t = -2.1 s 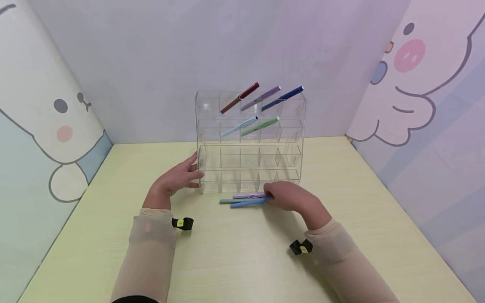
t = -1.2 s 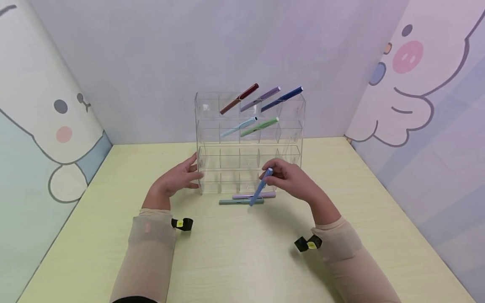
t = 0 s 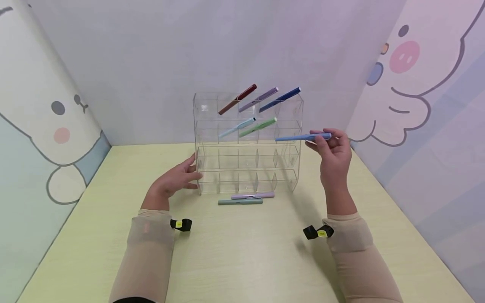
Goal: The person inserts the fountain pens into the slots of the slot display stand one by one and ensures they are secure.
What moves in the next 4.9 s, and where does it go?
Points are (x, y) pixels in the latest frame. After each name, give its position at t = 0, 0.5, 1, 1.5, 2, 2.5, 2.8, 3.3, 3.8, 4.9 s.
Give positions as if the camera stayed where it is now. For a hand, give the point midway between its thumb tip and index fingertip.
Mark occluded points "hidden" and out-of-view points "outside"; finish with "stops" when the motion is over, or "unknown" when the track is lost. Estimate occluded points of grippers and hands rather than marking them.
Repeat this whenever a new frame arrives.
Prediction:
medium blue fountain pen: (303, 137) (308, 132) (302, 128) (295, 125) (284, 126) (279, 127) stops
right hand: (323, 133) (329, 130) (322, 124) (313, 118) (299, 119) (293, 117) (291, 118) (292, 118) (308, 120) (293, 146)

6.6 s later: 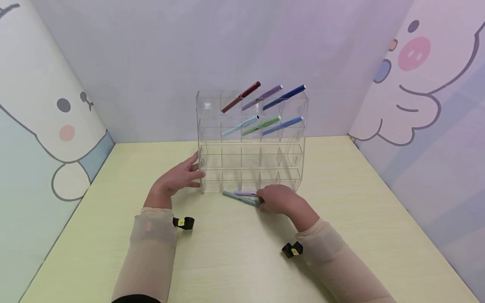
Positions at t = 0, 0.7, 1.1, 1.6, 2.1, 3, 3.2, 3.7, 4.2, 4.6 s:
gray-green fountain pen: (243, 199) (246, 200) (245, 201) (246, 195) (254, 183) (264, 151) (265, 148) (261, 146) (253, 149) (247, 150)
right hand: (263, 208) (263, 207) (265, 201) (257, 192) (258, 172) (280, 145) (281, 143) (273, 140) (264, 142) (255, 144)

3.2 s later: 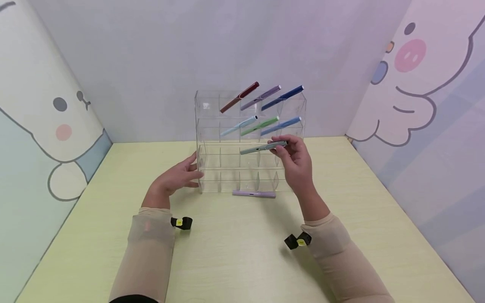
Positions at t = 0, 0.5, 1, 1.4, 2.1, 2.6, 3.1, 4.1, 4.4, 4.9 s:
gray-green fountain pen: (264, 148) (259, 146) (252, 149) (245, 150) (240, 153) stops
right hand: (279, 143) (271, 140) (263, 142) (254, 144) (246, 149) (245, 149) (255, 144) (265, 194) (267, 202) (273, 203)

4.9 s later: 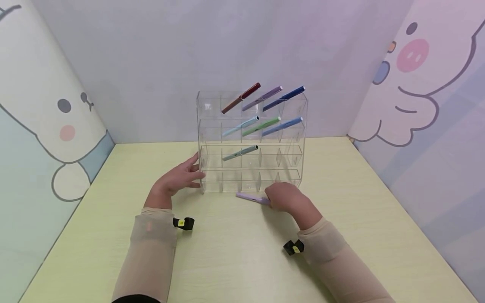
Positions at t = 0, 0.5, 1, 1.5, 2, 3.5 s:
pale lilac fountain pen: (256, 199) (257, 197) (263, 190) (269, 165) (285, 144) (262, 154)
right hand: (274, 203) (271, 202) (265, 183) (279, 156) (301, 138) (276, 149)

